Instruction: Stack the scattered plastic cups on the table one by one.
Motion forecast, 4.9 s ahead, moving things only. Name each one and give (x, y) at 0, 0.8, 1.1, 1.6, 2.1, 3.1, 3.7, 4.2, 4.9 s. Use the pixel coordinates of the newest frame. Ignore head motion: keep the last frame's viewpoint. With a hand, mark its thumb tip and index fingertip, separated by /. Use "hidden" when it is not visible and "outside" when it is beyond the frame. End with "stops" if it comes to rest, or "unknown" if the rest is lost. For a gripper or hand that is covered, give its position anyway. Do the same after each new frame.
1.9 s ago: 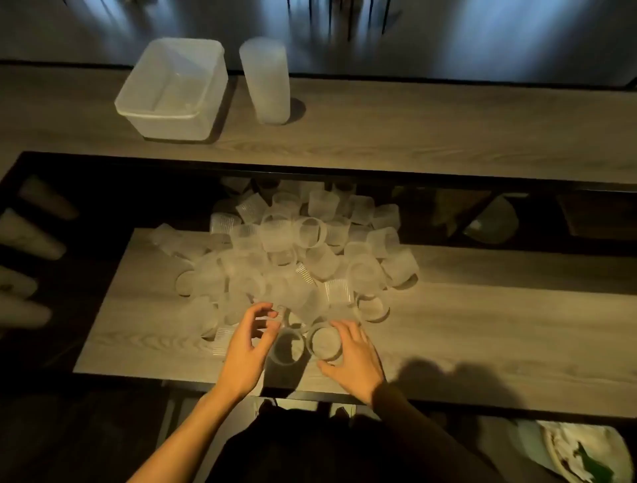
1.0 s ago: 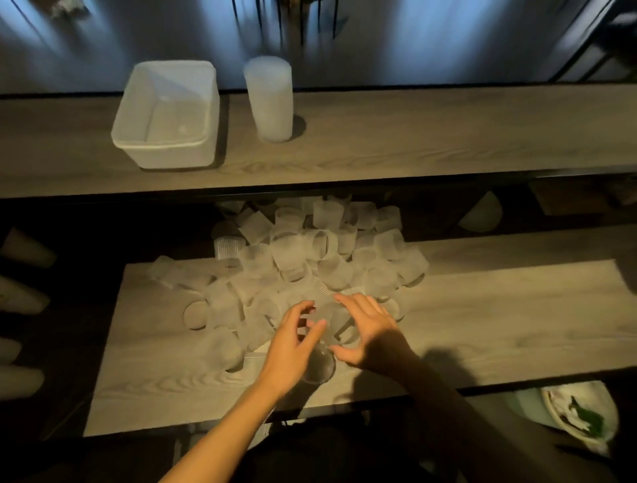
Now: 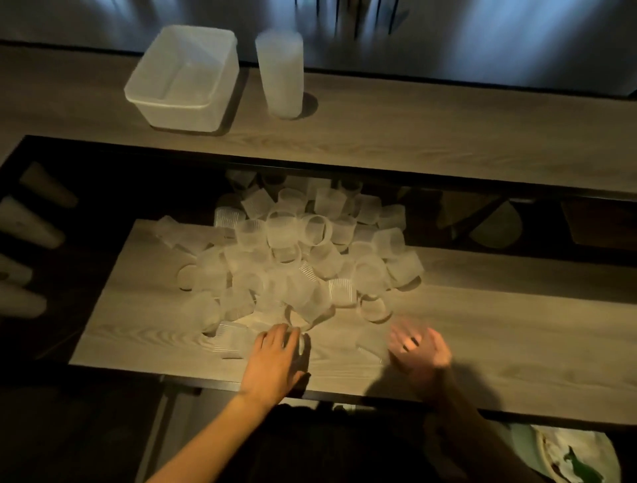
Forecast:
translucent ribbed plastic cup: (411, 344) (385, 320) (386, 323) (397, 331) (403, 341) (398, 331) (387, 334) (419, 327) (401, 320)
translucent ribbed plastic cup: (293, 344) (293, 344) (308, 349) (373, 329) hidden hidden hidden hidden hidden
left hand: (300, 389)/(293, 341) (302, 365)/(309, 320) (314, 365)/(306, 329) (388, 342)/(370, 308) (398, 338)/(372, 309) (375, 327)/(374, 309) (393, 318)/(379, 302) (380, 330)/(390, 310) (380, 321)/(384, 321)
right hand: (406, 310)/(396, 324) (393, 299)/(370, 305) (393, 303)/(371, 307) (408, 304)/(386, 302) (406, 313)/(389, 317) (395, 301)/(382, 308) (381, 305)/(369, 308) (424, 307)/(414, 306) (408, 298)/(389, 301)

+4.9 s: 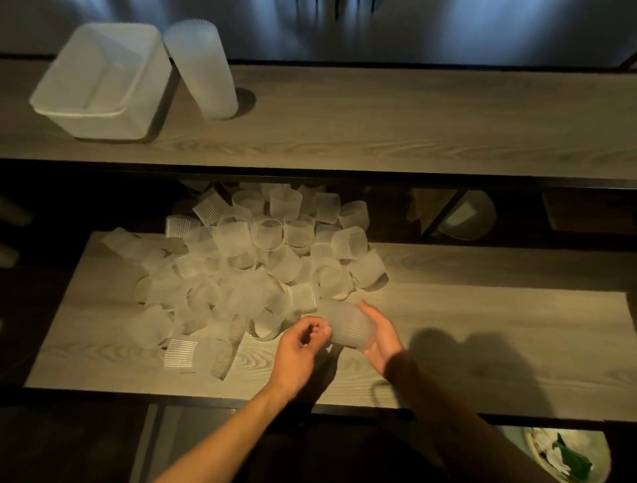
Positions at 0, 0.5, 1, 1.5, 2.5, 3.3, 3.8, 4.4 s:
translucent ribbed plastic cup: (355, 327) (357, 321) (368, 314) (340, 313) (316, 318) (303, 312) (338, 322) (319, 311)
translucent ribbed plastic cup: (332, 279) (332, 279) (328, 283) (305, 314) hidden hidden hidden hidden
translucent ribbed plastic cup: hidden hidden hidden (250, 292) (243, 295) (284, 308) hidden hidden
translucent ribbed plastic cup: hidden hidden hidden hidden (269, 313) (271, 311) (273, 310) (283, 303)
left hand: (327, 331)/(331, 331) (322, 303)/(318, 289) (341, 300)/(320, 263) (315, 325)/(308, 296) (254, 296)/(234, 281) (280, 302)/(290, 298) (279, 330)/(260, 292) (287, 313)/(265, 279)
right hand: (362, 303)/(344, 307) (367, 297)/(348, 303) (381, 293)/(365, 294) (339, 286)/(331, 290) (323, 291)/(314, 298) (309, 285)/(302, 288) (349, 300)/(336, 303) (324, 286)/(315, 290)

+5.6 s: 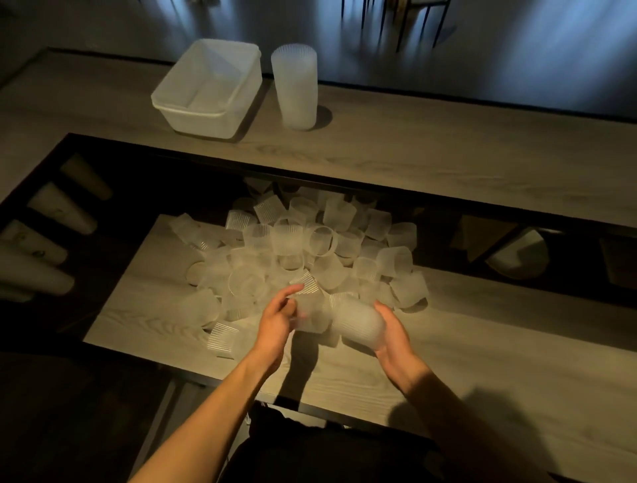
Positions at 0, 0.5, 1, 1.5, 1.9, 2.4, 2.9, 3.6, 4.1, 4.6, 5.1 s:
translucent ribbed plastic cup: (360, 323) (355, 324) (347, 326) (336, 328) (315, 324) (306, 311) (307, 316) (273, 319) (265, 328) (292, 333) (309, 335)
translucent ribbed plastic cup: hidden hidden (304, 303) (307, 316) hidden hidden hidden hidden hidden hidden hidden
translucent ribbed plastic cup: hidden hidden hidden hidden (247, 347) (243, 346) (247, 334) (225, 282) (227, 298) hidden hidden
translucent ribbed plastic cup: hidden hidden hidden hidden hidden hidden hidden (198, 335) (224, 320) (252, 305) (271, 311)
left hand: (292, 302)/(303, 287) (318, 331)/(306, 294) (314, 316)/(306, 303) (307, 328)/(300, 315) (287, 306)/(303, 308) (242, 372)/(250, 322) (250, 345)/(259, 304) (213, 284)/(224, 277) (228, 299)/(233, 289) (252, 299)/(253, 286) (272, 309)/(267, 295)
right hand: (372, 302)/(364, 306) (364, 298)/(351, 305) (362, 302)/(344, 308) (343, 302)/(335, 306) (325, 299)/(320, 303) (321, 296)/(308, 301) (314, 303)/(310, 307) (287, 308)/(282, 308) (274, 312)/(267, 313) (304, 311)/(296, 314) (319, 314)/(313, 316)

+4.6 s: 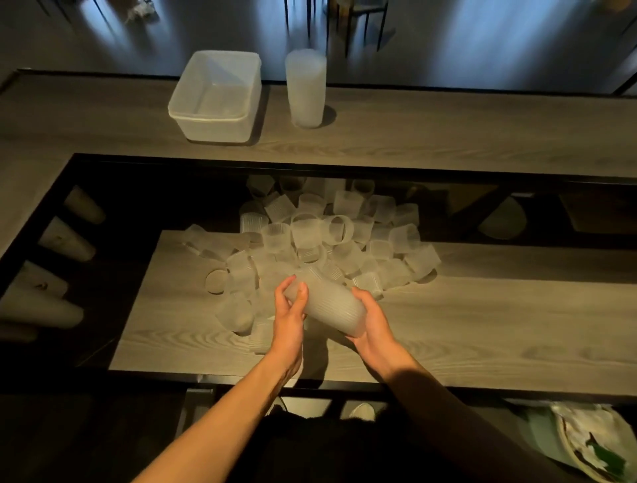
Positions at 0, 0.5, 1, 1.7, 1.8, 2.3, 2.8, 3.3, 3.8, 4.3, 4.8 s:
translucent ribbed plastic cup: (342, 311) (359, 310) (357, 306) (339, 320) (335, 318) (319, 303) (293, 305) (288, 304) (284, 299) (272, 293) (256, 301)
translucent ribbed plastic cup: (306, 290) (325, 292) hidden hidden hidden hidden hidden hidden hidden hidden hidden
translucent ribbed plastic cup: (262, 335) (262, 335) (262, 335) (273, 344) (278, 342) (276, 309) hidden hidden hidden hidden hidden
translucent ribbed plastic cup: hidden hidden hidden hidden hidden hidden (236, 283) (236, 283) (223, 296) (238, 285) hidden
left hand: (306, 284)/(299, 274) (326, 290)/(315, 280) (323, 284)/(314, 274) (265, 361)/(265, 319) (275, 359)/(269, 323) (277, 323)/(273, 288) (272, 283)/(275, 269) (237, 314)/(219, 284) (226, 306)/(209, 286) (231, 299)/(230, 271) (218, 277)/(237, 272)
right hand: (351, 288)/(340, 294) (365, 288)/(358, 293) (366, 285)/(355, 291) (346, 300)/(337, 306) (341, 297)/(334, 304) (319, 283)/(316, 289) (301, 284)/(299, 288) (299, 286)/(294, 291) (297, 281)/(290, 286) (279, 273)/(277, 276) (272, 281)/(270, 285)

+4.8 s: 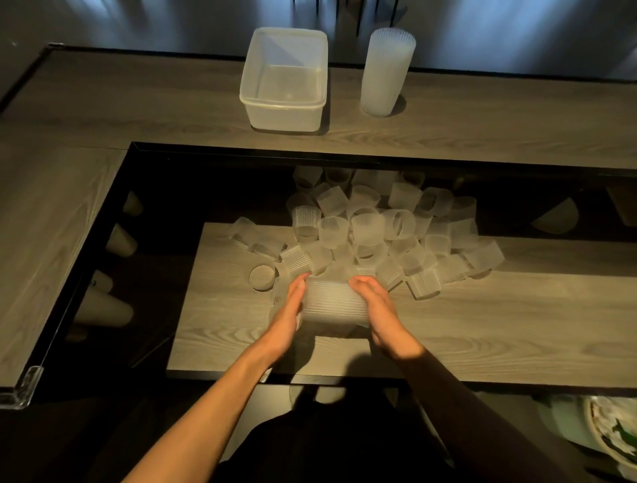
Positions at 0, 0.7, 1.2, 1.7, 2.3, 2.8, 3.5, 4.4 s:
translucent ribbed plastic cup: (337, 302) (349, 307) (329, 296) (334, 297) (414, 301) (431, 302) (427, 285) (402, 278)
translucent ribbed plastic cup: (291, 316) (287, 321) (274, 289) hidden hidden hidden hidden hidden
translucent ribbed plastic cup: hidden hidden hidden hidden (362, 306) (373, 316) (381, 290) (372, 270)
left hand: (304, 278)/(313, 272) (296, 330)/(275, 309) (270, 301)/(268, 285) (308, 276)/(304, 272) (373, 309)/(350, 301) (378, 323)/(364, 296) (393, 302)/(374, 276) (374, 265)/(363, 256)
right hand: (350, 281)/(346, 284) (361, 283)/(354, 289) (342, 274)/(336, 279) (347, 278)/(342, 281) (435, 283)/(421, 294) (459, 287)/(439, 293) (449, 266)/(431, 274) (423, 261)/(416, 264)

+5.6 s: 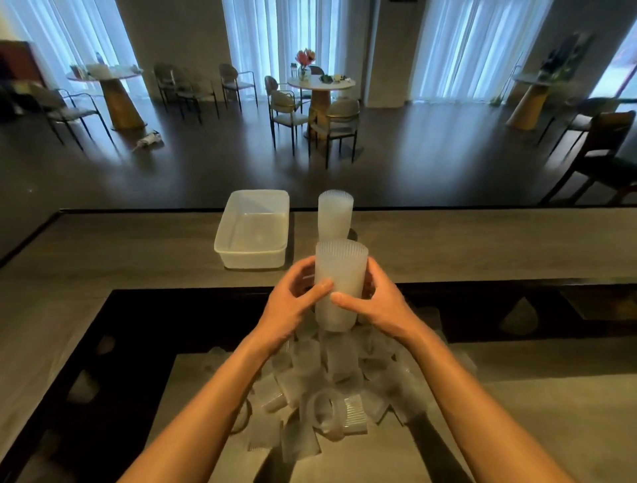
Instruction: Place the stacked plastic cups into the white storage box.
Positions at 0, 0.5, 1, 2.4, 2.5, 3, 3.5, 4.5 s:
translucent ribbed plastic cup: (339, 284) (354, 170) (347, 163) (242, 145) (241, 151) (240, 155) (241, 157) (239, 163)
tall stack of plastic cups: (334, 216) (334, 216) (339, 211) (247, 188) (246, 193) (247, 197) stops
left hand: (331, 281)/(324, 256) (333, 189)/(327, 172) (351, 218)/(322, 176) (255, 189)/(237, 162) (253, 195)/(236, 168) (256, 197)/(238, 177) (256, 202)/(230, 171) (296, 311)/(286, 287)
right hand: (331, 295)/(347, 252) (344, 189)/(355, 158) (335, 177)/(355, 148) (234, 165)/(249, 131) (233, 170)/(248, 140) (230, 173)/(251, 146) (231, 178)/(253, 145) (325, 296)/(331, 279)

